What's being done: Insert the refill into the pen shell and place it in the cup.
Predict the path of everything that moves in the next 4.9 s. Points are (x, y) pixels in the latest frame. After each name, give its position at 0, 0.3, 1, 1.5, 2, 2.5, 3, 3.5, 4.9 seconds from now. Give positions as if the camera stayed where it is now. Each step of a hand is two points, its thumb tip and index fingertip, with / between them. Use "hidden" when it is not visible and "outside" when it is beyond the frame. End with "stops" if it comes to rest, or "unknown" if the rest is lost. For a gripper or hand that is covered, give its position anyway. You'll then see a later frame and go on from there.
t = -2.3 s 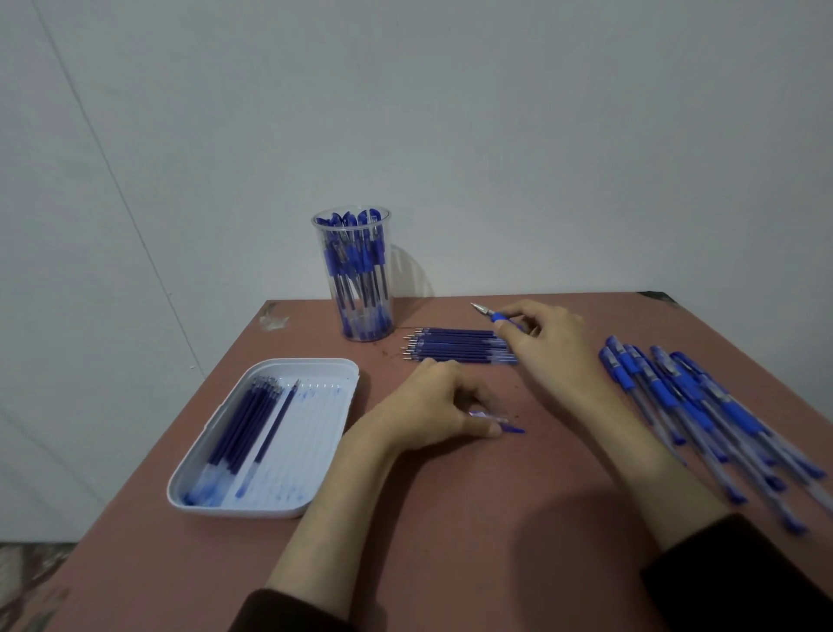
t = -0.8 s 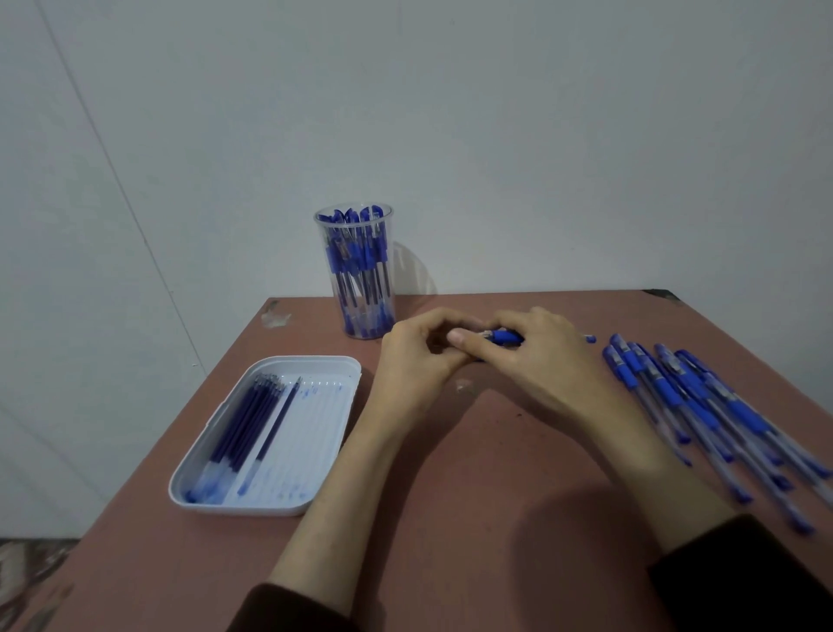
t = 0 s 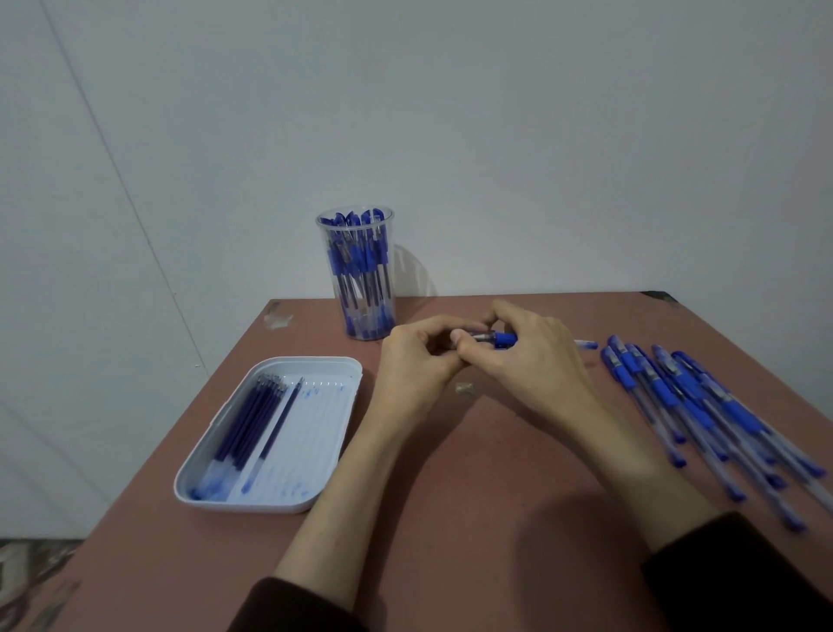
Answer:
blue gel pen: (527, 341) (502, 334) (371, 180) (371, 262) hidden hidden hidden hidden hidden
clear pen cap with blue clip: (474, 337) (451, 323) (369, 133) hidden hidden hidden hidden hidden hidden
blue gel pen: hidden hidden hidden hidden hidden (760, 422) (728, 397) (720, 358) (525, 349)
clear pen cap with blue clip: hidden hidden hidden hidden hidden hidden (687, 349) (677, 310) (498, 419)
left hand: (480, 345)/(487, 327) (458, 331)/(452, 302) (387, 256)/(338, 225) (385, 256)/(337, 226) (400, 277)/(374, 235) (541, 371)/(570, 362) (520, 372)/(543, 361) (519, 368)/(545, 356) (487, 403)/(488, 401)
right hand: (454, 330)/(484, 344) (452, 324)/(459, 332) (368, 158)/(367, 146) (364, 201)/(368, 204) (423, 221)/(420, 221) (700, 373)/(706, 364) (684, 389)/(707, 381) (682, 346)/(703, 337) (487, 342)/(481, 333)

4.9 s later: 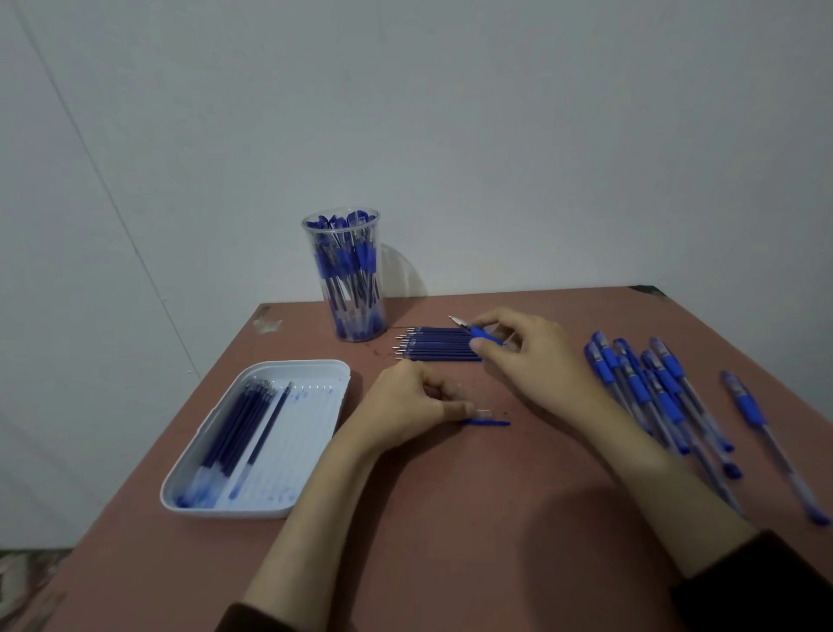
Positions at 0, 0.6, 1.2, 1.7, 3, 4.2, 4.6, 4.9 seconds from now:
blue gel pen: (510, 348) (476, 354) (479, 354) (513, 342) (498, 346) (507, 312) (498, 328) (482, 355)
silver pen tip cone: (458, 322) (428, 319) (433, 325) (427, 340) (456, 394) stops
blue ink refill: hidden hidden hidden (466, 319) (440, 334) (451, 310) (440, 328) hidden
left hand: (475, 402)/(476, 401) (442, 321)/(448, 320) (441, 327)/(427, 295) (435, 344)/(427, 327) (450, 335)/(455, 332) (385, 308)/(380, 301) (388, 315)/(385, 302) (365, 312)/(368, 290)
right hand: (474, 342)/(467, 333) (444, 338)/(428, 330) (444, 341)/(435, 335) (479, 332)/(477, 326) (454, 345)/(447, 334) (465, 313)/(465, 315) (461, 326)/(460, 329) (443, 348)/(438, 344)

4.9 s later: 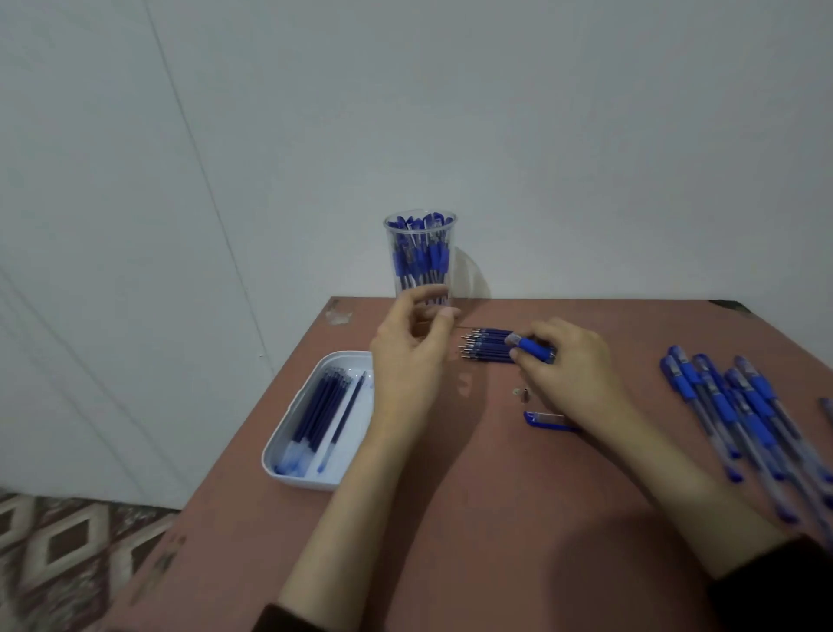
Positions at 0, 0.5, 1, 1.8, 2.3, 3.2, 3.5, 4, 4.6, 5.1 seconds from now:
blue gel pen: (557, 360) (562, 365) (566, 353) (562, 358) (564, 355) (579, 340) (574, 346) (568, 348) (550, 350) (548, 361)
silver pen tip cone: (526, 396) (526, 396) (526, 396) (526, 396) (526, 396) (501, 321) (505, 321) (512, 325) (506, 312) (502, 309)
blue ink refill: (342, 421) (349, 406) (472, 319) (463, 313) (488, 318) (533, 315) (522, 328) hidden hidden hidden
left hand: (449, 310)/(454, 290) (346, 399)/(332, 411) (472, 311)/(474, 299) (465, 309)/(456, 300) (499, 320)/(490, 311) (498, 322)/(502, 316) (501, 323)/(506, 317) (510, 325)/(502, 301) (519, 306)/(522, 313) (518, 308)/(523, 316)
right hand: (514, 350)/(510, 346) (517, 353)/(512, 357) (525, 336)/(517, 338) (522, 347)/(513, 348) (523, 341)/(514, 338) (538, 329)/(527, 329) (533, 335)/(522, 330) (519, 337)/(522, 336) (511, 330)/(507, 333) (517, 324)/(506, 337)

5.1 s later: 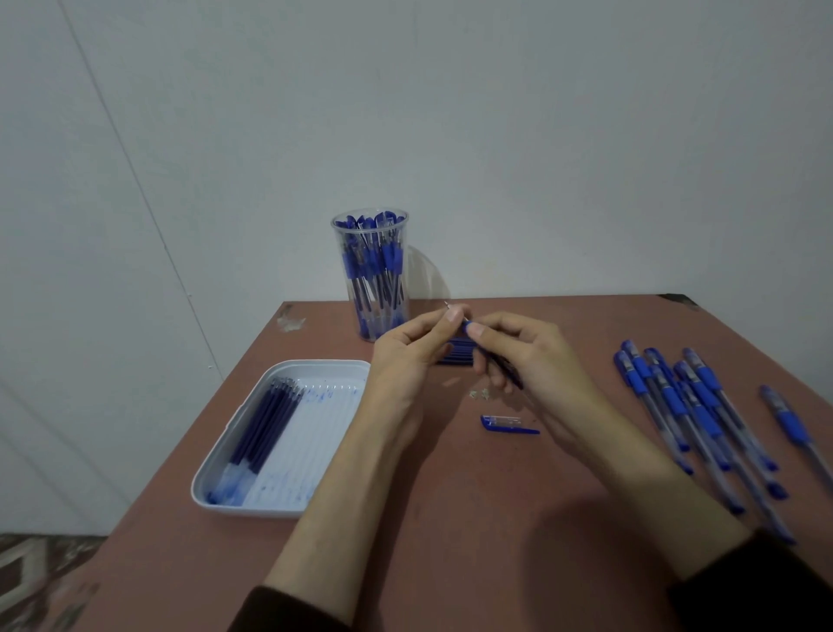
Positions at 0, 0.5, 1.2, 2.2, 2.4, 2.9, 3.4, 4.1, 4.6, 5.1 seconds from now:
blue gel pen: (501, 362) (518, 363) (543, 335) (546, 351) (545, 352) (537, 352) (454, 195) (387, 245) (387, 271) hidden
clear pen cap with blue clip: (508, 425) (508, 425) (451, 348) (487, 346) (487, 345) (484, 341) (442, 127) (381, 200) (382, 221) hidden
silver pen tip cone: (453, 310) (478, 304) (484, 330) hidden hidden hidden hidden hidden hidden hidden
left hand: (469, 309)/(475, 317) (478, 324)/(481, 319) (465, 350)/(460, 339) (498, 362)/(499, 335) (498, 363)/(501, 335) (498, 354)/(496, 328) (397, 268)/(318, 222) (401, 271)/(353, 237) (402, 274)/(352, 242) (519, 363)/(529, 336)
right hand: (469, 325)/(459, 339) (487, 319)/(476, 331) (511, 335)/(494, 330) (464, 340)/(484, 345) (466, 338)/(485, 342) (465, 334)/(481, 345) (443, 153)/(440, 145) (384, 213)/(375, 182) (375, 205)/(381, 224) (602, 325)/(591, 308)

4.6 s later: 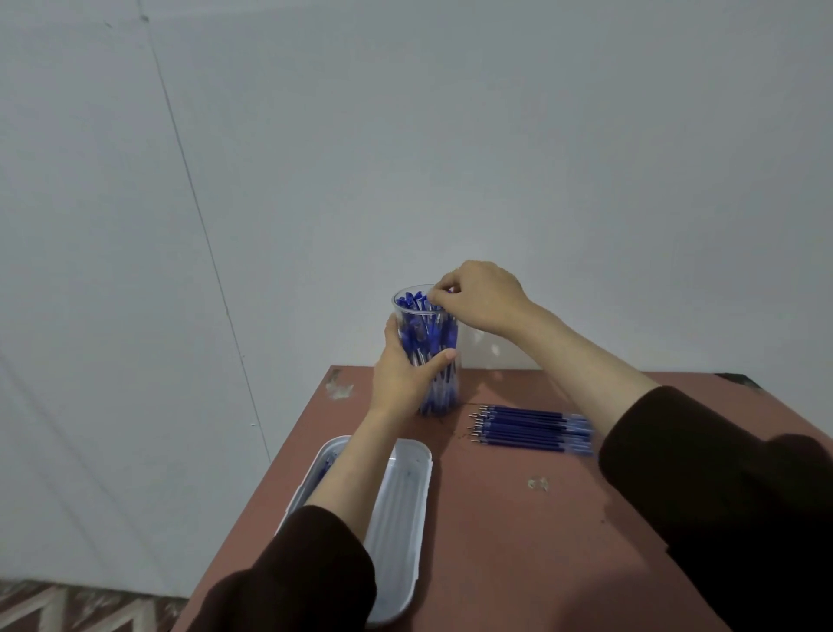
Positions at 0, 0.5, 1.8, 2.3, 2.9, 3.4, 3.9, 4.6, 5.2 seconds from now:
blue gel pen: outside outside (590, 463) (617, 476) (651, 457) (611, 479) (586, 492) (603, 451) (597, 467)
clear pen cap with blue clip: outside outside (512, 441) (517, 447) (589, 531) (595, 546) stops
silver pen tip cone: hidden hidden hidden hidden (578, 414) (548, 406) (515, 416) (543, 403) (518, 431)
left hand: (457, 352)/(407, 317) (585, 457)/(594, 429) (511, 457)/(523, 412) (518, 442)/(533, 423) (584, 513)/(584, 503) (537, 431)/(546, 418) (530, 422)/(539, 418) (519, 423)/(507, 396) (520, 427)/(516, 405)
right hand: (434, 287)/(437, 303) (670, 419)/(654, 396) (518, 445)/(502, 431) (531, 445)/(518, 428) (590, 431)/(588, 429) (560, 428)/(538, 440) (530, 435)/(509, 447) (549, 420)/(541, 411) (537, 454)/(530, 436)

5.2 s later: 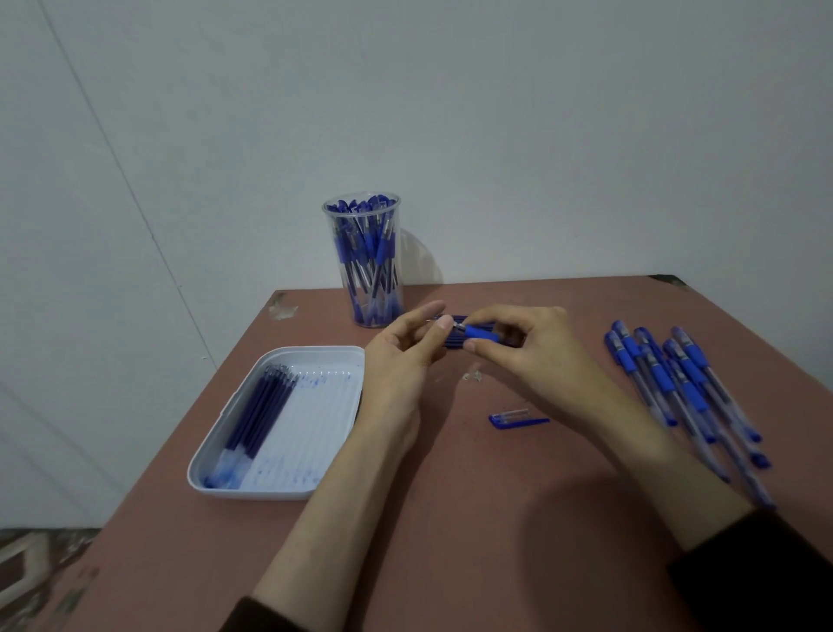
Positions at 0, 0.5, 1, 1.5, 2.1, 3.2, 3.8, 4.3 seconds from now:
blue gel pen: (510, 340) (536, 329) (541, 329) (523, 334) (535, 303) (531, 336) (516, 345) (499, 348)
silver pen tip cone: (446, 323) (430, 322) (475, 386) stops
blue ink refill: hidden (483, 312) (490, 307) (457, 326) (459, 326) (456, 317) hidden hidden
left hand: (449, 319)/(447, 301) (442, 325)/(430, 300) (484, 388)/(484, 341) (466, 333)/(471, 328) (469, 331)/(470, 328) (402, 307)/(384, 298) (399, 310)/(394, 293) (277, 390)/(278, 395)
right hand: (464, 343)/(458, 327) (498, 325)/(495, 316) (503, 322)/(502, 315) (475, 331)/(473, 330) (499, 315)/(481, 308) (483, 328)/(467, 320) (467, 336)/(469, 333) (449, 342)/(448, 334)

